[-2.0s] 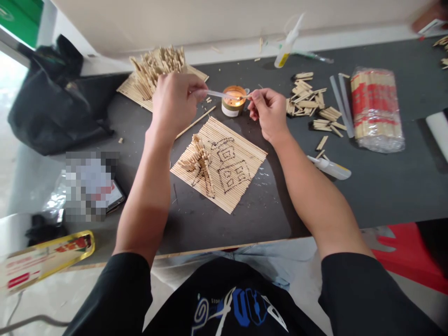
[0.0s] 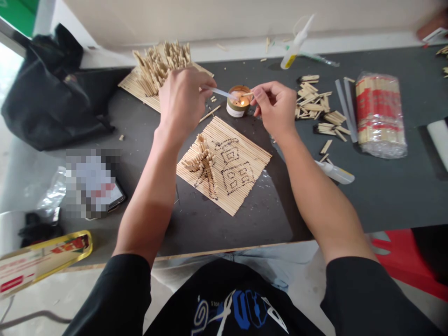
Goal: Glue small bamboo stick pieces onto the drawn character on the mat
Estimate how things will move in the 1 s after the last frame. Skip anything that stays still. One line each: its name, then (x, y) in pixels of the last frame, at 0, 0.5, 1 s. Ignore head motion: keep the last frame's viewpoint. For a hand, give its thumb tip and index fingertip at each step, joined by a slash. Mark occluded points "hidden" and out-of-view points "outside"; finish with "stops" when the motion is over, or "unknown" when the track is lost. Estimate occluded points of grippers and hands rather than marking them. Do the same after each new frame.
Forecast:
translucent hot glue stick: (223, 92) (223, 82) (222, 90)
left hand: (225, 94)/(222, 86) (214, 84)/(219, 77) (214, 91)/(221, 85)

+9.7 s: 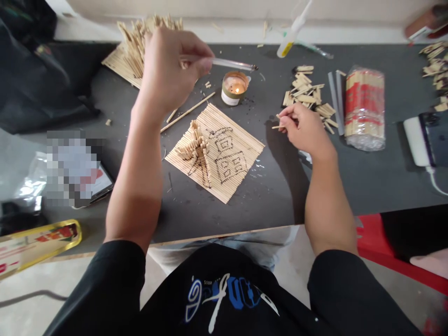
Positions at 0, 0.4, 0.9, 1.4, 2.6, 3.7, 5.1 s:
translucent hot glue stick: (228, 63) (224, 59) (227, 59) (229, 56) (232, 54) (217, 78) (217, 80)
small bamboo stick piece: (278, 127) (279, 128) (275, 125) (280, 128) (277, 123) (280, 124) (274, 104)
left hand: (206, 70)/(216, 56) (204, 64)/(211, 56) (207, 64)/(213, 58) (208, 63)/(216, 56) (224, 58)/(217, 59) (211, 78)/(212, 82) (212, 80)/(215, 80)
right hand: (281, 121)/(277, 119) (283, 120)/(277, 119) (276, 120)/(272, 124) (278, 113)/(276, 118) (274, 120)/(279, 120) (290, 105)/(285, 105) (277, 105)/(282, 106)

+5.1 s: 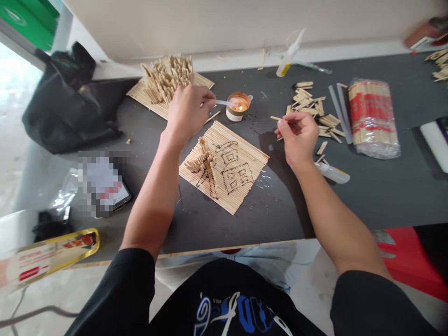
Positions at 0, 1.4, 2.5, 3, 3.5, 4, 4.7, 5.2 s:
small bamboo stick piece: (277, 119) (262, 96) (252, 102) (252, 101) (252, 101) (254, 100) (254, 98) (251, 101)
left hand: (217, 103)/(221, 102) (218, 104)/(219, 103) (217, 99)/(220, 100) (214, 99)/(217, 99) (220, 99)/(219, 101) (219, 101)/(222, 102) (209, 99)/(215, 96) (211, 101)/(218, 93)
right hand: (279, 120)/(284, 119) (270, 94)/(268, 98) (262, 99)/(257, 103) (261, 99)/(256, 103) (259, 98)/(256, 103) (261, 97)/(258, 101) (262, 97)/(258, 102) (258, 102)/(255, 103)

